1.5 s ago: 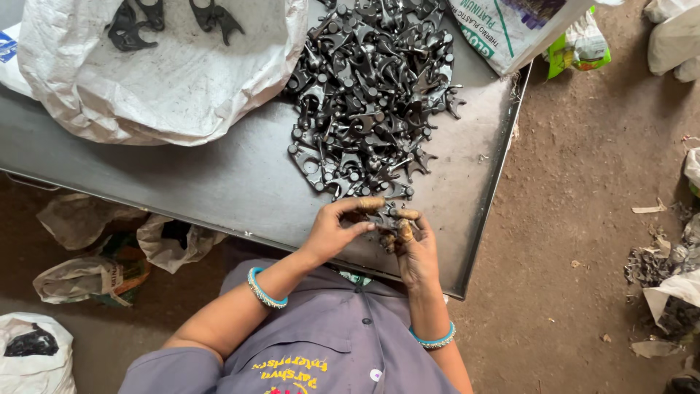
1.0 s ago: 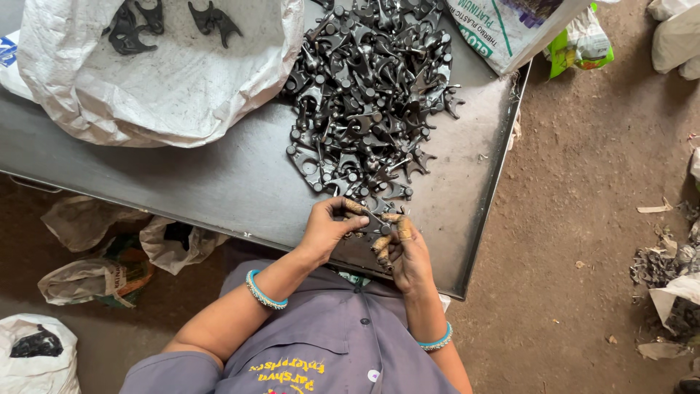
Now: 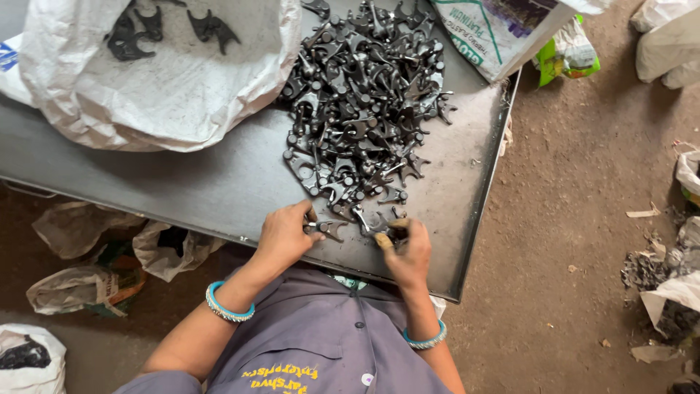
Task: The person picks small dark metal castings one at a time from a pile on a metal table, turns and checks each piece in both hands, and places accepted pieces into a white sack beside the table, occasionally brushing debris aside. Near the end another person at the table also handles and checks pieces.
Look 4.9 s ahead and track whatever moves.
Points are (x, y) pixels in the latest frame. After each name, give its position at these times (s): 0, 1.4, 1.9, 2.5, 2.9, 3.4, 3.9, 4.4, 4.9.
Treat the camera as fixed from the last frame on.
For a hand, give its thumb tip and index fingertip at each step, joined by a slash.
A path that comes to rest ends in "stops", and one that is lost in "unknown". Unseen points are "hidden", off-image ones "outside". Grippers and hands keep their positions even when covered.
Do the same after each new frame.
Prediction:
dark forked metal casting: (326, 229) hidden (345, 225) (328, 245) (335, 248) (313, 223) hidden hidden hidden
dark forked metal casting: (375, 225) (412, 218) (406, 225) (401, 201) (399, 218) (379, 218) (395, 214) (376, 228) (369, 228)
left hand: (324, 237)/(310, 218) (363, 223)/(354, 207) (375, 224)/(367, 224) (351, 200)/(361, 215) (363, 207)/(374, 224) (326, 178)/(348, 198) (260, 122)/(276, 112) (369, 221)/(371, 214) (364, 218)/(363, 217)
right hand: (379, 234)/(396, 224) (415, 226)/(430, 213) (422, 219)/(408, 217) (395, 200)/(403, 185) (409, 218)/(408, 207) (386, 206)/(392, 197) (383, 215)/(400, 203) (392, 229)/(398, 205) (377, 232)/(382, 214)

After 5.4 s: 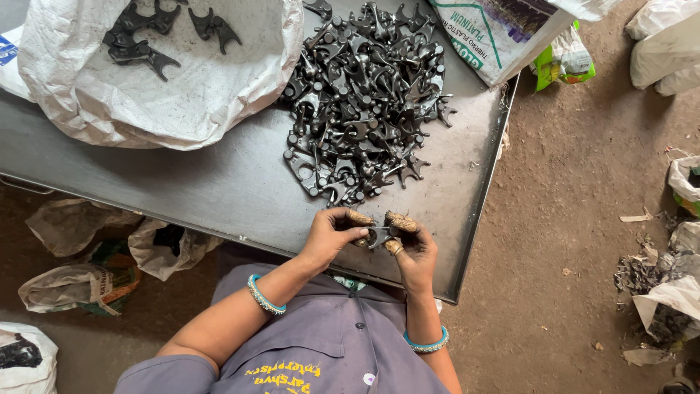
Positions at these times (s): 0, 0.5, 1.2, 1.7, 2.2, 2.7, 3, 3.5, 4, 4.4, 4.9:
dark forked metal casting: (378, 232) (359, 235) hidden hidden hidden hidden hidden hidden hidden hidden hidden
dark forked metal casting: hidden hidden (400, 230) (382, 233) (344, 232) (354, 247) (350, 254) (326, 254) hidden hidden hidden
dark forked metal casting: hidden hidden hidden hidden (384, 224) (388, 230) (387, 227) (345, 241) hidden hidden hidden
dark forked metal casting: hidden hidden hidden hidden hidden hidden hidden hidden hidden (358, 216) (378, 232)
left hand: (372, 226)/(374, 216) (350, 203)/(364, 217) (355, 235)/(359, 212) (355, 199)/(375, 219) (357, 206)/(358, 222) (377, 215)/(384, 225) (375, 218)/(381, 232) (345, 204)/(362, 230) (155, 74)/(207, 61) (318, 207)/(307, 166) (345, 230)/(339, 196)
right hand: (387, 239)/(398, 218) (386, 243)/(389, 228) (418, 230)/(415, 212) (387, 243)/(391, 217) (373, 229)/(384, 206) (404, 235)/(401, 210) (403, 226)/(393, 225) (365, 238)/(368, 232) (345, 209)/(335, 182) (364, 231)/(353, 209) (383, 248)/(392, 236)

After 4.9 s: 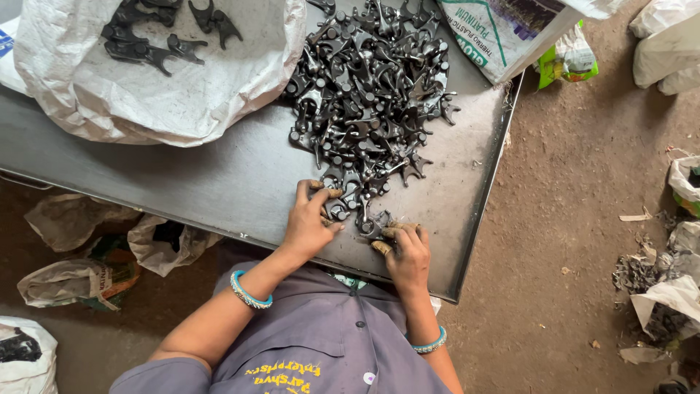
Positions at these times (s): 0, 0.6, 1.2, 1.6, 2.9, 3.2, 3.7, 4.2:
dark forked metal casting: (377, 228) (408, 233) (389, 237) (327, 182) (306, 203) hidden hidden hidden
dark forked metal casting: hidden hidden (384, 219) (389, 223) (370, 223) (374, 216) (413, 234) (409, 233)
left hand: (344, 225)/(339, 191) (387, 229)/(385, 205) (384, 227)/(373, 226) (314, 171)/(313, 171) (332, 208)/(334, 196) (334, 214)/(325, 177) (353, 228)/(344, 197) (356, 217)/(353, 207)
right hand: (382, 244)/(391, 232) (425, 240)/(418, 223) (407, 231)/(396, 229) (385, 236)/(401, 218) (352, 230)/(380, 214) (364, 224)/(383, 216) (435, 226)/(422, 229) (399, 243)/(423, 229)

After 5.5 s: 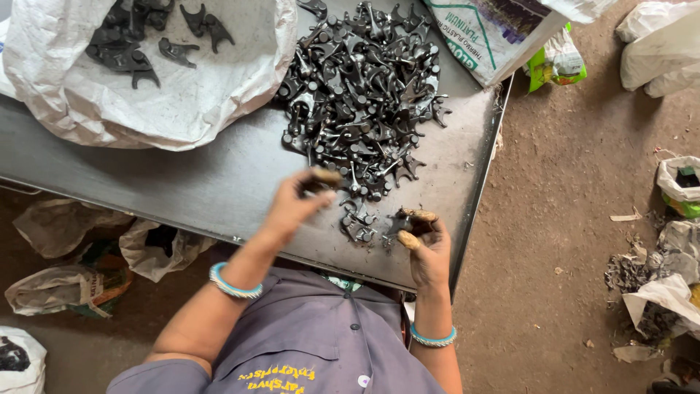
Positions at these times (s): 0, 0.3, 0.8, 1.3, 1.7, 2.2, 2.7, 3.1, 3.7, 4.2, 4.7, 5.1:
dark forked metal casting: (407, 222) (378, 232) (376, 231) (345, 243) (324, 227) hidden hidden hidden hidden hidden hidden hidden
dark forked metal casting: hidden hidden hidden hidden hidden (400, 227) (422, 230) (411, 235) (323, 225) hidden hidden hidden
dark forked metal casting: hidden hidden hidden hidden hidden hidden hidden (385, 227) (376, 225) (384, 233) (387, 228) (504, 256)
left hand: (339, 193)/(341, 176) (367, 221)/(373, 220) (364, 209)/(361, 213) (356, 213)/(363, 235) (345, 239)/(334, 225) (355, 251)/(348, 232) (381, 250)/(390, 231) (369, 225)/(381, 227) (340, 196)/(342, 205) (379, 228)/(373, 232) (375, 229)/(381, 243) (355, 215)/(353, 193)
right hand: (403, 233)/(417, 214) (394, 239)/(402, 216) (399, 228)/(392, 221) (379, 232)/(385, 221) (384, 233)/(385, 219) (394, 234)/(412, 220) (437, 223)/(430, 227) (429, 231)/(423, 230) (366, 233)/(376, 219) (401, 238)/(404, 212) (398, 232)/(397, 231) (503, 255)/(514, 271)

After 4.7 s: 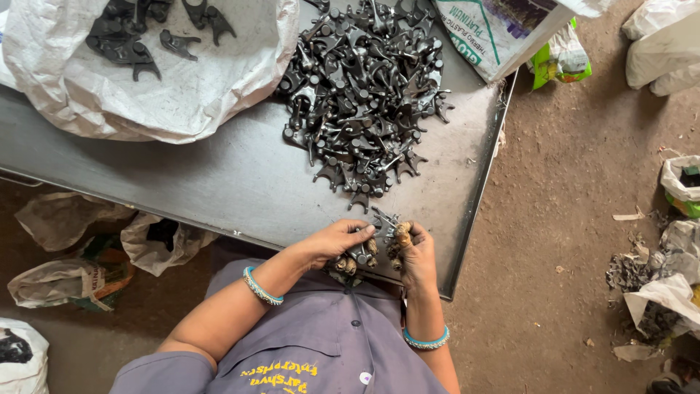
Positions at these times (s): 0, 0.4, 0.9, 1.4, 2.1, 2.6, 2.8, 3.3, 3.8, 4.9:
dark forked metal casting: (388, 224) (507, 253) hidden hidden hidden hidden hidden hidden hidden hidden
dark forked metal casting: hidden (382, 221) (382, 221) (407, 231) (379, 231) (328, 222) (332, 226) (340, 232) (310, 217) hidden
dark forked metal casting: (359, 200) (358, 201) (357, 196) (383, 214) (386, 217) (388, 216) (399, 226) (394, 234) hidden hidden
dark forked metal casting: hidden hidden hidden hidden hidden (365, 206) (365, 206) (365, 206) (371, 213) (369, 229)
left hand: (376, 225)/(382, 239) (356, 211)/(354, 189) (354, 201)/(352, 179) (366, 227)/(370, 208) (364, 210)/(377, 226) (340, 196)/(346, 204) (344, 200)/(352, 208) (354, 204)/(367, 214) (314, 171)/(336, 189) (365, 218)/(370, 214)
right hand: (400, 229)/(399, 227) (505, 253)/(517, 268) (405, 241)/(421, 225) (422, 225)/(419, 220) (394, 244)/(402, 236) (378, 222)/(391, 204) (411, 228)/(414, 209) (400, 223)/(400, 209) (354, 220)/(381, 196) (389, 218)/(379, 217)

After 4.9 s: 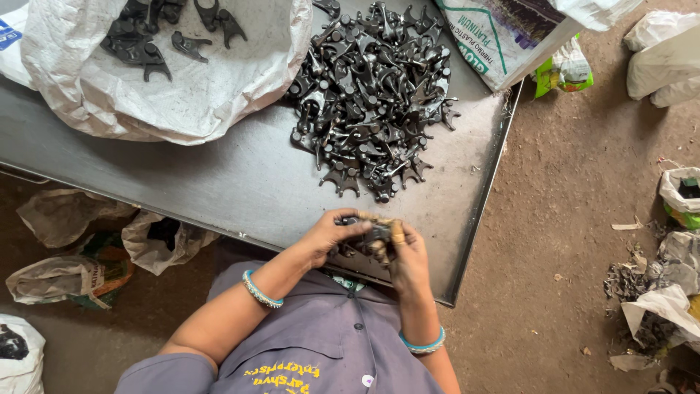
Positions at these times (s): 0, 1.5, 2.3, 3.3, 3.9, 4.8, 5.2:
dark forked metal casting: hidden (381, 227) (507, 268) hidden hidden hidden hidden
dark forked metal casting: hidden hidden (376, 211) (398, 234) (347, 237) hidden hidden
dark forked metal casting: hidden hidden hidden (382, 212) (383, 213) (422, 235) (406, 232)
left hand: (370, 222)/(375, 218) (325, 194)/(326, 168) (317, 204)/(304, 165) (366, 233)/(365, 209) (366, 214)/(367, 221) (378, 232)/(386, 223) (383, 208)/(386, 215)
right hand: (394, 222)/(384, 221) (374, 239)/(390, 222) (486, 254)/(505, 256) (426, 218)/(411, 218) (392, 221)/(398, 210) (439, 231)/(431, 233) (426, 228)/(424, 232)

